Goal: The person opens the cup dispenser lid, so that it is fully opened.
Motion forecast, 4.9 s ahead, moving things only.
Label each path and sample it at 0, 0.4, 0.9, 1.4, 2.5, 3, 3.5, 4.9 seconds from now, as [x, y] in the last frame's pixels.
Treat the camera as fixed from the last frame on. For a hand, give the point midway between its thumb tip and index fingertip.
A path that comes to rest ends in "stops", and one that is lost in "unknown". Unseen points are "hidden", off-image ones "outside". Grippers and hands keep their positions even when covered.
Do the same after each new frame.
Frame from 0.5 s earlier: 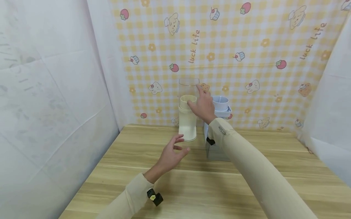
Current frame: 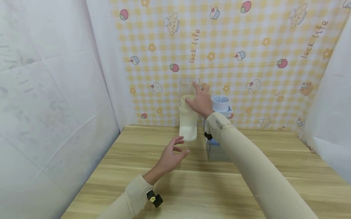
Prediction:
cream cup dispenser: [188, 119] [188, 119] [184, 119] [182, 120] [183, 128] [190, 140] [193, 148] [210, 171]
clear plastic dispenser lid: [189, 92] [190, 93] [186, 94] [185, 96] [185, 101] [191, 108] [194, 116] [216, 138]
left hand: [185, 144] [186, 145] [186, 146] [185, 146] [176, 138] [176, 137] [177, 137] [201, 155]
right hand: [188, 89] [188, 91] [184, 93] [183, 94] [186, 100] [193, 104] [200, 111] [225, 130]

